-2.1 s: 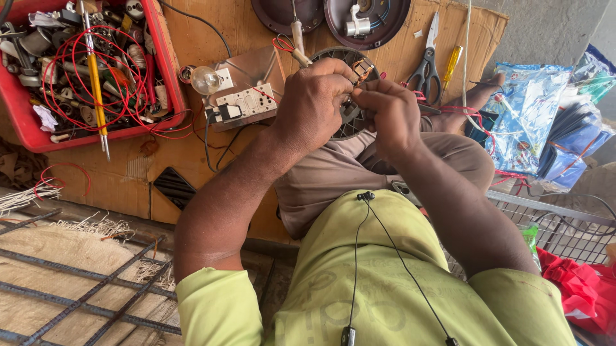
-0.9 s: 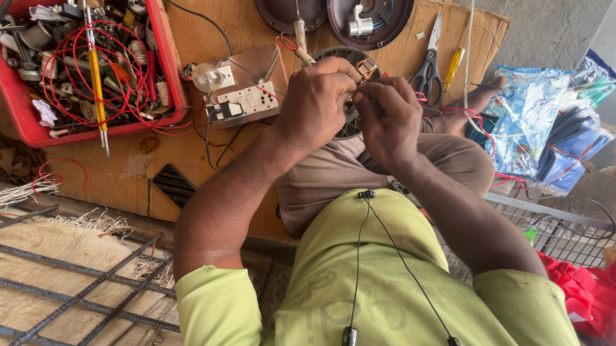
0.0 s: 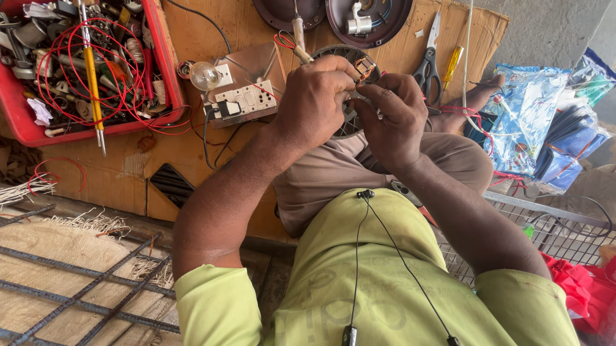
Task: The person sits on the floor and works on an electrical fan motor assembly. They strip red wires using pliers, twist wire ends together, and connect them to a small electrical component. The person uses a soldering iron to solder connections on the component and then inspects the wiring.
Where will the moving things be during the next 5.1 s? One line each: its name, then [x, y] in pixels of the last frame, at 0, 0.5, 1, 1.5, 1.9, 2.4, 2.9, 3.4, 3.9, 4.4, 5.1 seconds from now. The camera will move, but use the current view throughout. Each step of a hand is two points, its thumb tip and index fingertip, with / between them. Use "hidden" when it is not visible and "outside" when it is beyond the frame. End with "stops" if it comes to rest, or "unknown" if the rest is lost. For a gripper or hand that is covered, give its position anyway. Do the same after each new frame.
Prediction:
right hand: [355, 103]/[362, 88] [356, 95]/[360, 95] [371, 103]/[370, 89] [355, 103]/[362, 91] [358, 95]/[362, 94] [366, 102]/[371, 84] [356, 100]/[361, 90] [365, 103]/[366, 95] [356, 102]/[362, 90] [357, 98]/[362, 97] [355, 104]/[361, 89]

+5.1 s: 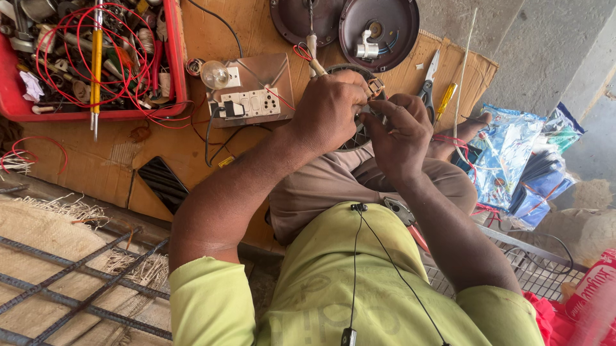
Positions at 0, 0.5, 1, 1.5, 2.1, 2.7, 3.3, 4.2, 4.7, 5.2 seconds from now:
fan motor stator with copper windings: [363, 94] [365, 93] [368, 82] [380, 87] [382, 84] [368, 92] [362, 102] [365, 100] [377, 86] [376, 87]
black-handled scissors: [427, 88] [427, 88] [427, 88] [426, 85] [527, 79] [397, 162] [391, 106] [434, 106] [470, 84] [470, 84]
tangled red wire: [449, 140] [449, 140] [449, 140] [449, 140] [493, 121] [433, 148] [448, 138] [465, 154] [481, 124] [481, 124]
left hand: [356, 108]/[362, 104] [355, 102]/[359, 102] [357, 94]/[365, 91] [366, 98]/[371, 91] [368, 97]/[372, 92] [376, 81]/[374, 76] [375, 78]/[373, 74] [372, 90]/[371, 86] [369, 95]/[374, 89] [367, 96]/[371, 91]
right hand: [366, 118]/[374, 105] [367, 109]/[370, 107] [432, 102]/[429, 98] [410, 107]/[422, 114] [492, 103]/[488, 105] [376, 181]/[385, 170] [354, 142]/[370, 138] [415, 120]/[421, 128] [409, 111]/[413, 104] [371, 108]/[378, 97]

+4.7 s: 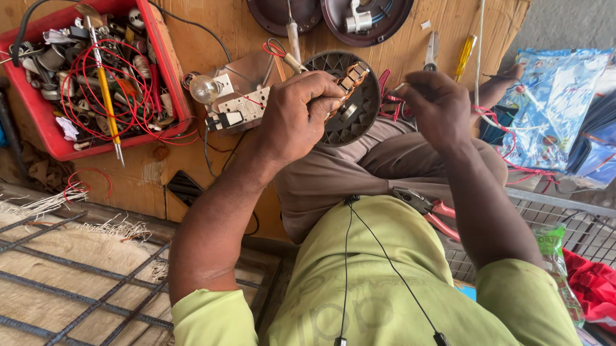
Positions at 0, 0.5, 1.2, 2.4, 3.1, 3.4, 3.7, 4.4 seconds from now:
left hand: [336, 100]/[339, 94] [336, 102]/[338, 97] [338, 102]/[343, 98] [338, 103]/[340, 97] [339, 105]/[338, 83] [335, 107]/[312, 59] [335, 108]/[329, 88] [349, 91]/[349, 83]
right hand: [405, 95]/[408, 86] [345, 112]/[350, 99] [352, 100]/[354, 107] [349, 111]/[356, 103] [354, 111]/[361, 104] [356, 115]/[364, 98] [346, 116]/[354, 99] [346, 113]/[353, 104]

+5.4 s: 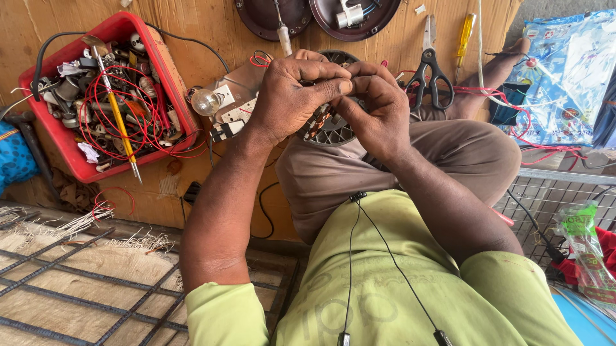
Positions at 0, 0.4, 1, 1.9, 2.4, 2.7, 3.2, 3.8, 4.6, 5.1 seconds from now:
left hand: [346, 87]/[346, 78] [346, 85]/[346, 76] [327, 71]/[329, 66] [319, 76]/[322, 77] [320, 78]/[325, 77] [319, 76]/[326, 76] [323, 77]/[326, 78] [323, 78]/[327, 79] [314, 77]/[320, 80] [311, 75]/[310, 69]
right hand: [337, 100]/[340, 93] [332, 98]/[337, 90] [338, 93]/[342, 91] [347, 93]/[348, 83] [331, 118]/[339, 96] [336, 115]/[339, 97] [332, 115]/[340, 96] stops

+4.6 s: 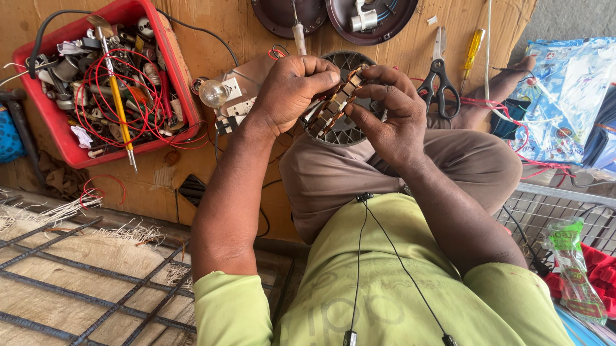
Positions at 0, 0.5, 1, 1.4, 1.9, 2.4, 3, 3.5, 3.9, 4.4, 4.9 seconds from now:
fan motor stator with copper windings: [338, 101] [341, 101] [344, 93] [349, 88] [350, 78] [346, 69] [341, 78] [339, 94] stops
small whitish paper scrap: [432, 20] [432, 20] [432, 20] [432, 20] [432, 20] [421, 34] [400, 61] [365, 89] [358, 93] stops
left hand: [334, 75]/[338, 79] [332, 73]/[331, 68] [360, 103]/[338, 81] [352, 101]/[350, 68] [350, 95]/[344, 64] [348, 93]/[342, 62] [342, 94]/[335, 65] [344, 105]/[339, 77] [342, 107]/[338, 81] stops
right hand: [348, 111]/[358, 96] [348, 112]/[358, 97] [354, 112]/[357, 94] [373, 118]/[358, 96] [445, 40]/[446, 36] [428, 29]/[431, 22] [412, 63]/[409, 54] [371, 94]/[368, 84] [365, 97]/[364, 88] [369, 95]/[362, 89] [363, 99]/[357, 92]

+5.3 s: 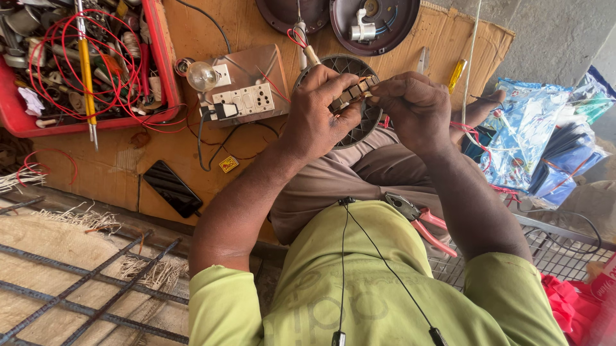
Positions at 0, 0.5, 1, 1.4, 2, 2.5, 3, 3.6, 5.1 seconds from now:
fan motor stator with copper windings: [352, 93] [353, 93] [348, 98] [325, 107] [319, 99] [352, 104] [364, 93] stops
small whitish paper scrap: [370, 94] [369, 94] [381, 96] [391, 97] [405, 98] [415, 95] [408, 100] [382, 87] hidden
left hand: [356, 106]/[360, 79] [358, 106]/[361, 77] [345, 118]/[352, 83] [337, 103]/[333, 83] [315, 94]/[315, 72] [348, 106]/[352, 78] [365, 103]/[367, 80] [367, 102]/[368, 73] [375, 100]/[374, 69]
right hand: [376, 95]/[377, 97] [376, 95]/[375, 92] [383, 105]/[373, 97] [374, 108]/[375, 101] [418, 107]/[418, 87] [433, 104]/[427, 92] [426, 110]/[420, 100] [393, 94]/[393, 87] [391, 89]/[383, 86]

